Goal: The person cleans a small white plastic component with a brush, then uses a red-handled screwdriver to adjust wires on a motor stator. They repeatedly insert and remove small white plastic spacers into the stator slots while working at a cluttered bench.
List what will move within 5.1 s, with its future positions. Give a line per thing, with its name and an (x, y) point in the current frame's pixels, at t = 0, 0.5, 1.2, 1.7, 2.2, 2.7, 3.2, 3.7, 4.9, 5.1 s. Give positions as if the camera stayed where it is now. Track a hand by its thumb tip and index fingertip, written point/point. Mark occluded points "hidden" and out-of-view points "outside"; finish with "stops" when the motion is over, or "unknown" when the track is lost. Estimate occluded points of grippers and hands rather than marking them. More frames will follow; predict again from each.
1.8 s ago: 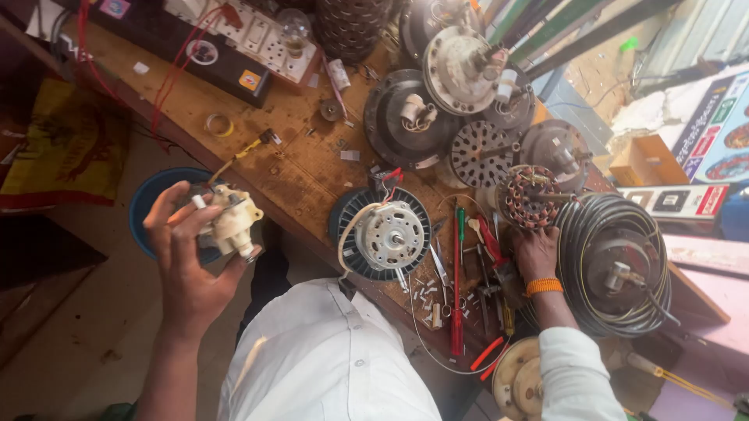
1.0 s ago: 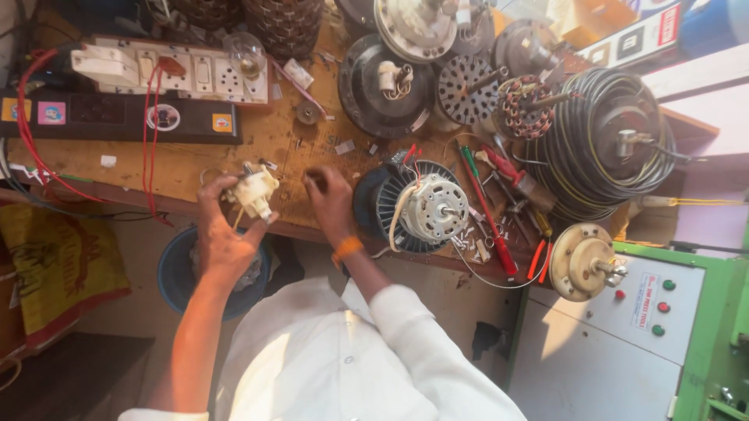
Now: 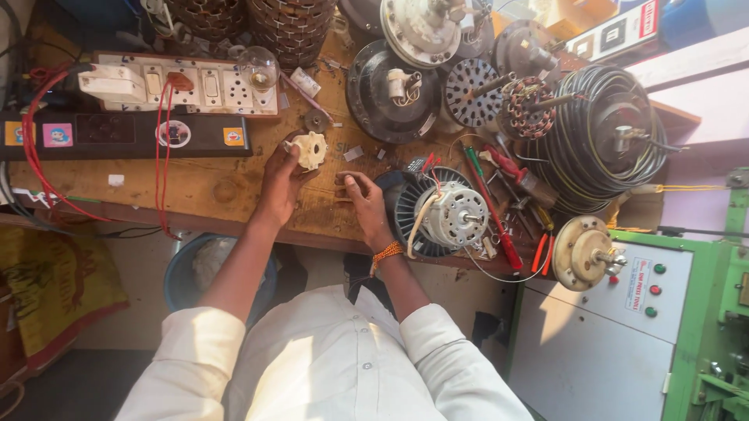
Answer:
small white plastic gear housing: (309, 150) (298, 147) (302, 181) (287, 201) (311, 210) (341, 296) (450, 386) (605, 339) (597, 357) (581, 382)
red-handled paintbrush: (518, 177) (518, 177) (518, 177) (518, 177) (518, 177) (511, 180) (516, 178) (743, 410) (572, 345) (572, 345)
left hand: (295, 149)/(301, 134) (273, 141)/(290, 142) (280, 181)/(296, 157) (302, 231)/(278, 167) (323, 243)/(305, 176) (349, 317)/(328, 267) (481, 405)/(423, 345) (616, 367)/(602, 317) (602, 367)/(590, 354) (592, 397)/(572, 368)
right hand: (349, 178)/(338, 176) (347, 182)/(337, 184) (347, 182)/(321, 182) (336, 209)/(319, 182) (445, 279)/(446, 266) (530, 199)/(536, 179) (537, 204)/(549, 190) outside/(744, 396) (556, 407)/(545, 404) outside

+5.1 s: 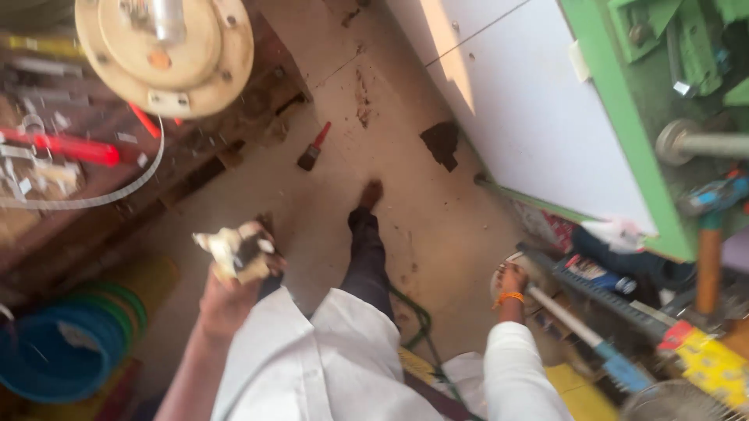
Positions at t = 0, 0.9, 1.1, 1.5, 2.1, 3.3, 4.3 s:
small white plastic gear housing: (240, 251) (219, 251) (215, 251) (201, 250) (99, 344) (228, 341) (154, 335)
red-handled paintbrush: (315, 146) (351, 127) (329, 183) outside hidden hidden hidden
left hand: (226, 279)/(253, 227) (232, 259)/(244, 233) (204, 251)/(226, 218) (177, 288)/(228, 220) (66, 420)/(145, 285) (254, 383)/(250, 309) (100, 391)/(193, 283)
right hand: (489, 238)/(488, 241) (330, 154)/(346, 145) (320, 187)/(324, 184) (406, 305)/(436, 277) outside (325, 403)/(326, 400) outside

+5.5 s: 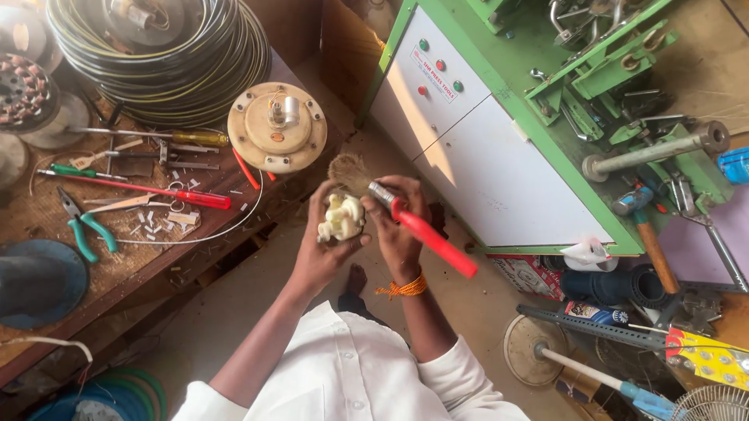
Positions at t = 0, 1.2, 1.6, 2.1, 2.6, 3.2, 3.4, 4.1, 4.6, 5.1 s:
small white plastic gear housing: (342, 218) (339, 202) (344, 209) (318, 212) (299, 207) (295, 225) (277, 222) (236, 227) (201, 252) (214, 313)
red-handled paintbrush: (407, 219) (470, 198) (475, 230) (407, 209) (387, 212) (360, 200) (388, 210) (353, 216) (364, 169) (336, 193)
left hand: (369, 241)/(335, 186) (343, 223)/(343, 190) (350, 235)/(344, 205) (334, 227)/(324, 201) (318, 227)/(291, 196) (324, 238)/(299, 216) (310, 233)/(284, 212) (228, 228)/(231, 219) (196, 272)/(188, 235) (236, 332)/(146, 276)
right hand: (371, 201)/(390, 185) (414, 183)/(419, 165) (413, 215)/(410, 196) (377, 203)/(384, 188) (349, 207)/(353, 189) (342, 185)/(325, 170) (337, 191)/(317, 182) (324, 223)/(319, 206) (337, 175)/(331, 161) (264, 210)/(255, 188)

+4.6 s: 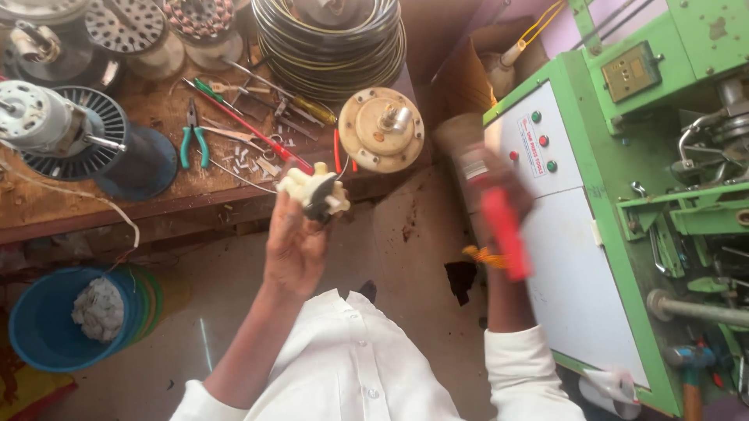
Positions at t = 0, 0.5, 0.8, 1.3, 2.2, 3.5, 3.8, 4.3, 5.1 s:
small white plastic gear housing: (315, 192) (308, 251) (324, 239) (292, 248) (15, 184) outside stops
red-handled paintbrush: (489, 199) (499, 208) (467, 234) (410, 181) (437, 148) (32, 6) (85, 133) (134, 79) (59, 43)
left hand: (301, 207)/(300, 169) (311, 279)/(258, 186) (335, 265)/(268, 185) (308, 270)/(223, 218) (6, 190)/outside (47, 167)/outside (55, 166)/outside (56, 165)/outside (59, 174)/(16, 158)
right hand: (459, 189)/(464, 175) (413, 192)/(421, 170) (389, 222)/(396, 199) (396, 201)/(395, 181) (387, 143)/(391, 138) outside outside outside outside

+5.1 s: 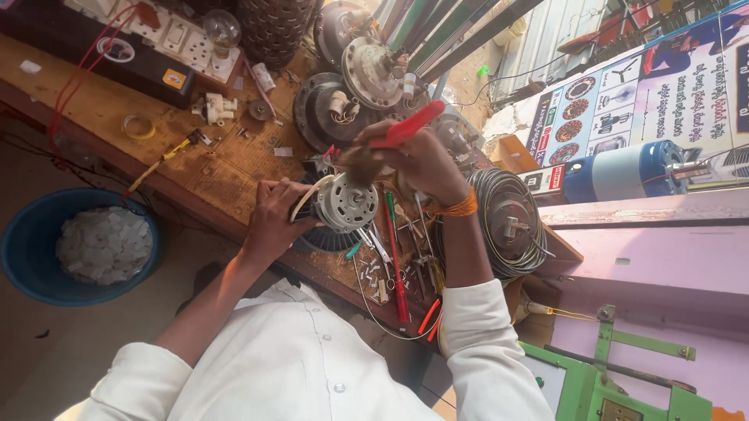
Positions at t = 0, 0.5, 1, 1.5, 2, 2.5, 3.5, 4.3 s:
red-handled paintbrush: (394, 137) (398, 196) (437, 168) (426, 265) (437, 240) stops
long red screwdriver: (396, 263) (396, 263) (396, 263) (396, 263) (403, 252) (498, 266) (481, 197) (441, 174)
left hand: (322, 224)/(310, 190) (328, 222)/(316, 188) (332, 221)/(321, 191) (326, 224)/(316, 195) (319, 210)/(315, 185) (312, 206)/(312, 190) (315, 199)/(315, 184) (315, 196)/(314, 186)
right hand: (375, 165)/(365, 144) (367, 206)/(372, 184) (420, 170)/(433, 149) (438, 271)/(433, 257) (418, 292)/(433, 278) (545, 312)/(550, 300) (667, 215)/(613, 190) (631, 154)/(559, 149)

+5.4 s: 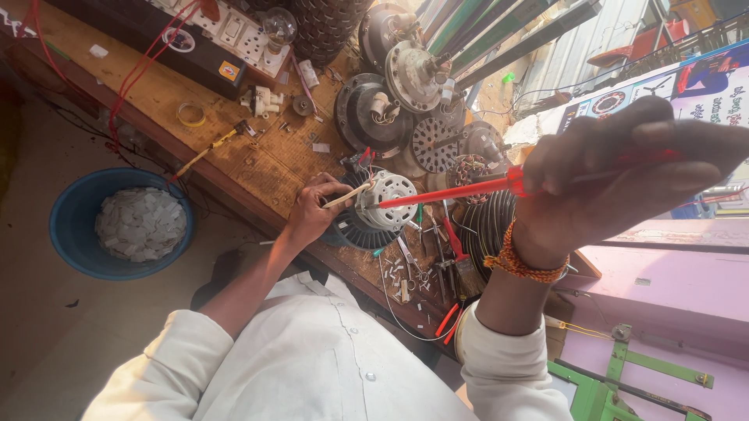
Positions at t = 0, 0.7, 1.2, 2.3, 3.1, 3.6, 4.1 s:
long red screwdriver: (497, 185) (487, 203) (472, 261) (488, 206) (568, 193) (537, 226) (525, 195)
left hand: (353, 202)/(353, 188) (371, 246)/(403, 167) (368, 244)/(405, 184) (352, 221)/(340, 185) (355, 214)/(350, 197) (359, 217)/(345, 184) (350, 214)/(334, 178)
right hand: (713, 185)/(647, 145) (680, 225)/(614, 214) (679, 311)/(641, 299) (660, 210)/(632, 135) (658, 208)/(630, 130) (618, 237)/(570, 169) (607, 177)/(572, 128)

